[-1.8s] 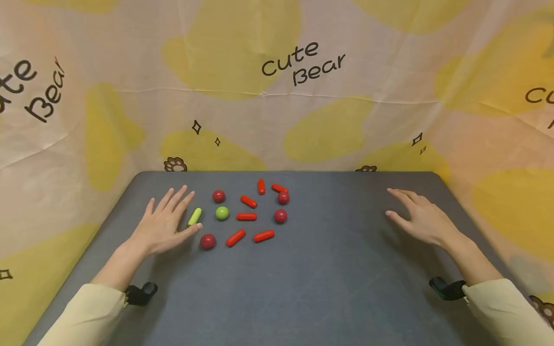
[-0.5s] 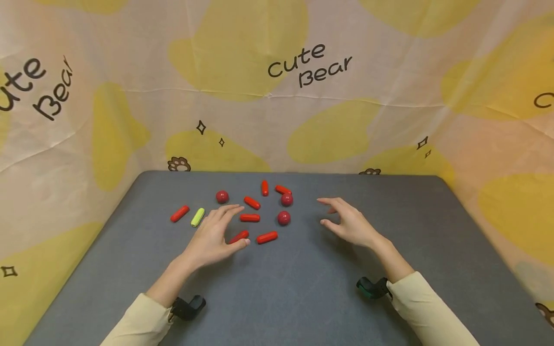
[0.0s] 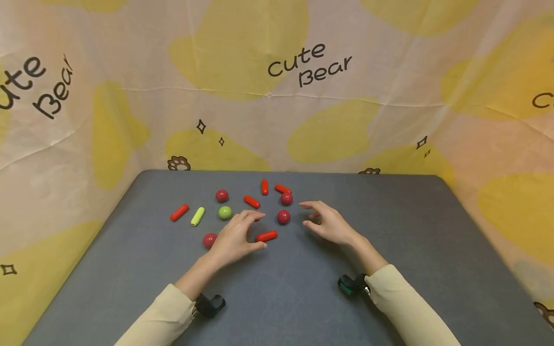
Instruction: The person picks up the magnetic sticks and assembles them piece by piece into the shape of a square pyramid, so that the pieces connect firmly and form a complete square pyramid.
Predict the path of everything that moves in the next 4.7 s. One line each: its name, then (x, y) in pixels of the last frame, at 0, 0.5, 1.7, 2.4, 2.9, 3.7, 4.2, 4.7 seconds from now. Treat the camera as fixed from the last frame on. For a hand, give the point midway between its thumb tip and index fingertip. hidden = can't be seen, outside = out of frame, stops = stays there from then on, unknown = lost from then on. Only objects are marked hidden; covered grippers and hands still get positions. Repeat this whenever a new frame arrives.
red magnetic stick: (267, 236) (267, 236) (262, 237) (263, 234) (275, 231) (289, 227) stops
red magnetic ball: (283, 217) (283, 217) (284, 218) (289, 218) (307, 222) (310, 226) stops
left hand: (262, 231) (269, 237) (261, 239) (263, 236) (274, 232) (288, 228) stops
right hand: (299, 215) (288, 215) (277, 215) (283, 217) (301, 221) (304, 226) (299, 228) (299, 228)

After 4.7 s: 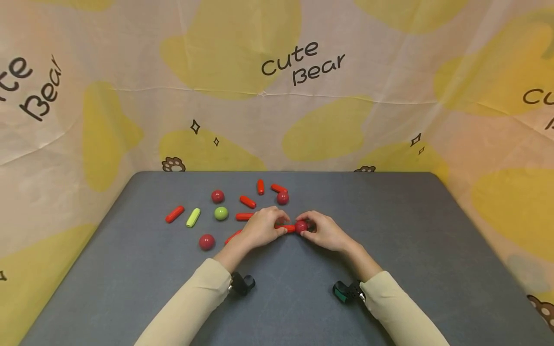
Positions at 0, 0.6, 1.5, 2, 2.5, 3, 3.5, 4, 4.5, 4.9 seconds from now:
red magnetic ball: (302, 227) (303, 227) (303, 228) (303, 227) (303, 227) (303, 227) (302, 226) (302, 232) (303, 239) (304, 244)
red magnetic ball: (283, 198) (283, 198) (282, 202) (278, 204) (269, 213) (266, 225) (269, 227) (269, 226) (274, 224) (274, 224)
left hand: (284, 226) (279, 201) (283, 204) (280, 204) (270, 212) (266, 225) (269, 228) (269, 225) (274, 227) (274, 225)
right hand: (296, 227) (296, 228) (297, 229) (297, 228) (297, 227) (297, 227) (296, 226) (294, 223) (283, 229) (282, 232)

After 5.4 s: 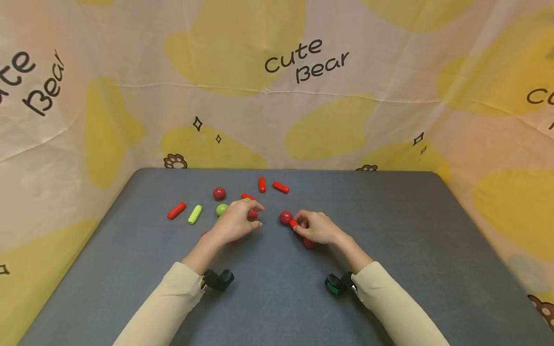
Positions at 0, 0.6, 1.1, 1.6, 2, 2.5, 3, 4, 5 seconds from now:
red magnetic stick: (295, 226) (309, 221) (314, 223) (315, 223) (314, 225) (313, 226) (310, 228) stops
red magnetic ball: (309, 241) (319, 240) (321, 240) (320, 241) (319, 243) (317, 244) (314, 246) stops
red magnetic ball: (286, 218) (303, 211) (310, 210) (311, 211) (311, 212) (310, 214) stops
red magnetic stick: hidden (240, 232) (239, 232) (252, 227) (270, 222) (285, 216) (290, 214) stops
left hand: (259, 218) (241, 230) (239, 233) (252, 227) (270, 221) (285, 216) (291, 214) (292, 215) (270, 215)
right hand: (291, 226) (307, 222) (311, 222) (312, 222) (311, 224) (309, 226) (306, 227) (303, 214) (302, 215)

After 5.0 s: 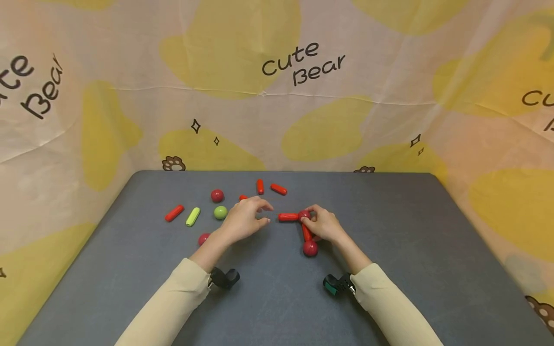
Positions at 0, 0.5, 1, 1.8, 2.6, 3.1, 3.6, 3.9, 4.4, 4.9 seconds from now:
red magnetic stick: (306, 233) (309, 232) (310, 233) (309, 233) (310, 233) (311, 233) (311, 234) (311, 235) (306, 239) (299, 244)
red magnetic ball: (310, 248) (312, 248) (312, 249) (313, 250) (313, 249) (314, 249) (314, 250) (313, 251) (301, 256) (288, 255)
red magnetic ball: (305, 216) (307, 217) (308, 218) (309, 217) (308, 217) (308, 217) (308, 217) (311, 218) (312, 223) (308, 229)
red magnetic ball: (204, 239) (204, 239) (204, 239) (208, 241) (252, 228) (273, 220) (276, 219) (278, 220) (279, 214) (280, 213)
left hand: (267, 217) (231, 218) (210, 230) (211, 243) (252, 226) (273, 218) (275, 218) (273, 218) (283, 242) (289, 255)
right hand: (300, 217) (302, 217) (302, 218) (302, 218) (303, 218) (303, 218) (302, 217) (303, 219) (306, 225) (304, 230)

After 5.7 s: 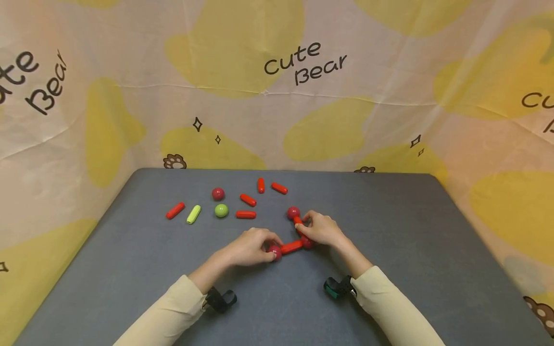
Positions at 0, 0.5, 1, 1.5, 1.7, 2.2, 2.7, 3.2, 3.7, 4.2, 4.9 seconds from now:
red magnetic stick: (246, 214) (246, 214) (246, 214) (246, 214) (246, 214) (251, 216) (258, 215) (276, 213) (285, 214) stops
left hand: (275, 252) (271, 245) (266, 232) (253, 213) (252, 213) (250, 217) (255, 215) (273, 213) (283, 215) stops
right hand: (298, 225) (300, 227) (302, 228) (302, 229) (302, 229) (302, 229) (302, 230) (303, 229) (303, 229) (303, 227) (299, 213)

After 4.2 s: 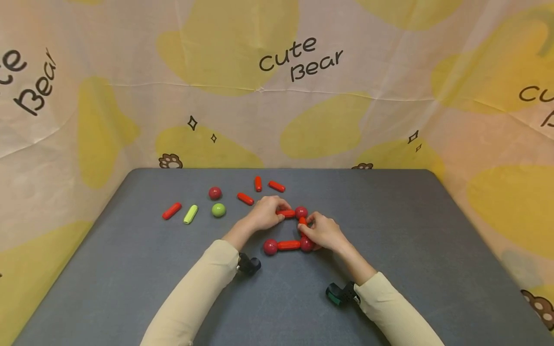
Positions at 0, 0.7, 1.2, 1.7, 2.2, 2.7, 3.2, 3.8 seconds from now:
green magnetic ball: (218, 210) (218, 210) (218, 210) (218, 210) (218, 210) (220, 211) (240, 212) (262, 215)
left hand: (284, 213) (283, 213) (269, 206) (239, 198) (220, 205) (221, 210) (241, 212) (263, 215)
right hand: (301, 226) (297, 212) stops

